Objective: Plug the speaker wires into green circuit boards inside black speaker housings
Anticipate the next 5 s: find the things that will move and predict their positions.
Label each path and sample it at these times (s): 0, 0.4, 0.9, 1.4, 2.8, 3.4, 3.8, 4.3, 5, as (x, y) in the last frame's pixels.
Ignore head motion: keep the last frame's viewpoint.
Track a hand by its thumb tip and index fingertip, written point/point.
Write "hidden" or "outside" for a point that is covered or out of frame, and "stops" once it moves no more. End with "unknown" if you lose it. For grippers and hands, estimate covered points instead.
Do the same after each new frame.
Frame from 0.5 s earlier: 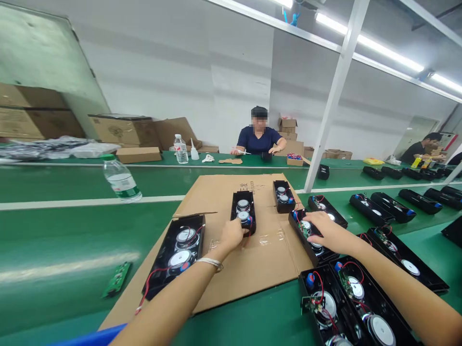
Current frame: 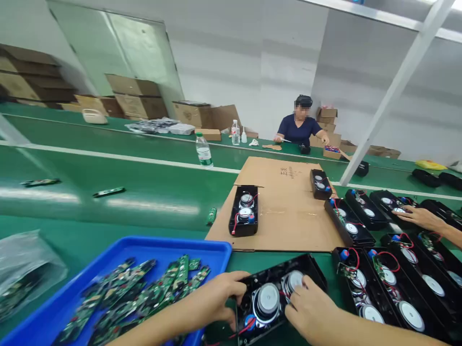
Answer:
black speaker housing: (278, 298) (288, 318) (278, 307) stops
green circuit board: (212, 217) (212, 217) (199, 219) (211, 321) (220, 329) outside outside (242, 341) (255, 342)
left hand: (238, 330)/(238, 320) (214, 211)/(213, 212) (205, 217)/(204, 219) (207, 318)/(217, 309) (226, 317)/(234, 311) (237, 328)/(242, 336) (244, 329)/outside (247, 343)/outside (263, 343)/(259, 330)
right hand: (286, 311)/(290, 313) (291, 334)/outside (232, 344)/(215, 341) (247, 307)/(240, 309) (254, 325)/(248, 332) (246, 339)/(234, 341) outside/(233, 343) outside outside

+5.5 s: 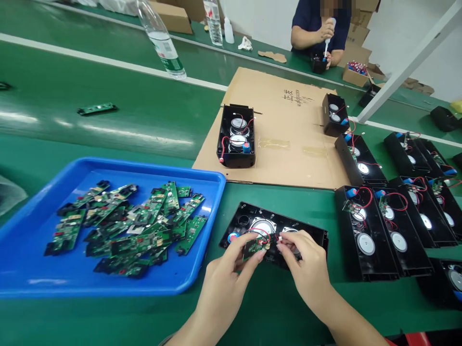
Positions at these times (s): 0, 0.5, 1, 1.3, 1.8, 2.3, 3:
green circuit board: (256, 247) (253, 249) (252, 253) (245, 252) (243, 250) (251, 245) (255, 248)
left hand: (260, 252)/(258, 241) (257, 247)/(262, 244) (256, 250)/(266, 249) (248, 252)/(255, 248) (244, 253)/(246, 250) (251, 243)/(250, 237) (251, 246)/(254, 241)
right hand: (282, 241)/(276, 242) (273, 246)/(269, 249) (270, 247)/(262, 241) (270, 240)/(268, 235) (284, 237)/(276, 230) (280, 250)/(270, 257) (269, 252)/(264, 262)

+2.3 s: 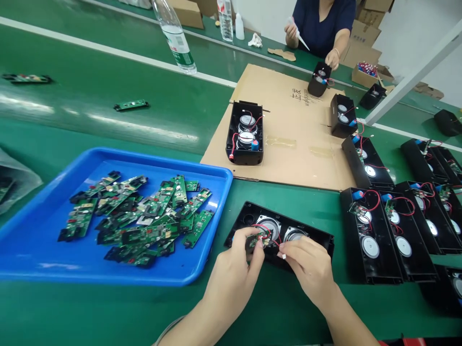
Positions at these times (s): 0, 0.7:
right hand: (287, 249)/(277, 255) (276, 250)/(270, 260)

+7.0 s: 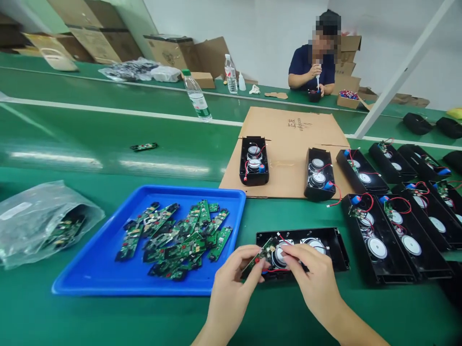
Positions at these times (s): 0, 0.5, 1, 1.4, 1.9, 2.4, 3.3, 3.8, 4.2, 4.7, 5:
green circuit board: (258, 259) (263, 265) (254, 261) (264, 259) (269, 265) (275, 260) (282, 253) (285, 256) (288, 266) (277, 265) (279, 261)
left hand: (262, 260)/(264, 253) (265, 268)/(269, 257) (253, 256)/(265, 246) (273, 264)/(279, 256) (282, 270)/(281, 262) unknown
right hand: (287, 255)/(276, 252) (285, 257)/(275, 265) (288, 260)/(273, 268) (282, 259)/(272, 267) (279, 264)/(267, 269) (319, 254)/(314, 247) (303, 247)/(295, 248) (300, 253)/(293, 261) (296, 261)/(288, 257) (291, 247)/(284, 244) (297, 240)/(291, 242)

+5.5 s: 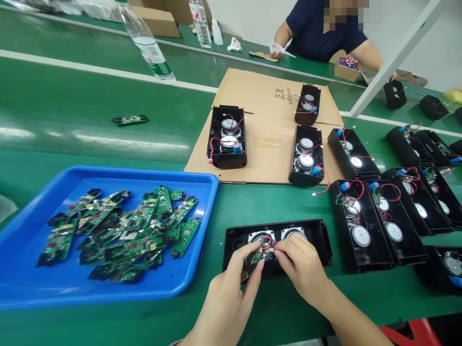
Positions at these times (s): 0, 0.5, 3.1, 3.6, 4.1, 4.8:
green circuit board: (130, 120) (130, 120) (130, 120) (161, 94) (171, 159) (189, 283)
left hand: (260, 261)/(261, 244) (262, 264)/(268, 253) (154, 99)/(166, 119) (174, 120)/(158, 127) unknown
right hand: (278, 250)/(271, 256) (277, 253)/(270, 260) (349, 164)/(350, 144) unknown

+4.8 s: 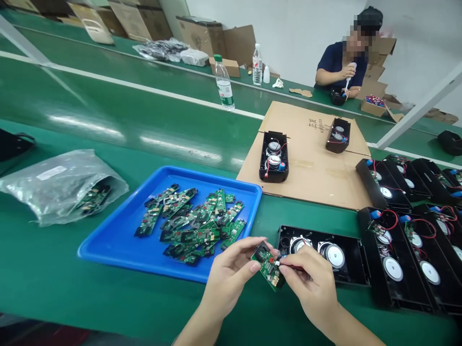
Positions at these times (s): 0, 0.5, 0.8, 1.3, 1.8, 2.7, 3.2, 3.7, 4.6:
green circuit board: (269, 265) (268, 271) (269, 274) (273, 274) (284, 297) (314, 260) (311, 264) (313, 263) (314, 276)
left hand: (261, 260)/(264, 241) (268, 255)/(274, 240) (273, 259)/(277, 240) (280, 269)/(279, 247) (281, 280)/(284, 269) (312, 266)/(312, 261) (311, 267)/(314, 263) (311, 266)/(319, 267) (312, 278)/(315, 268)
right hand: (285, 263)/(276, 269) (287, 267)/(274, 271) (286, 268)/(273, 270) (284, 268)/(275, 273) (314, 245)/(308, 247) (331, 264)/(319, 269) (326, 262)/(322, 277) (323, 261)/(314, 254) (316, 251)/(311, 252)

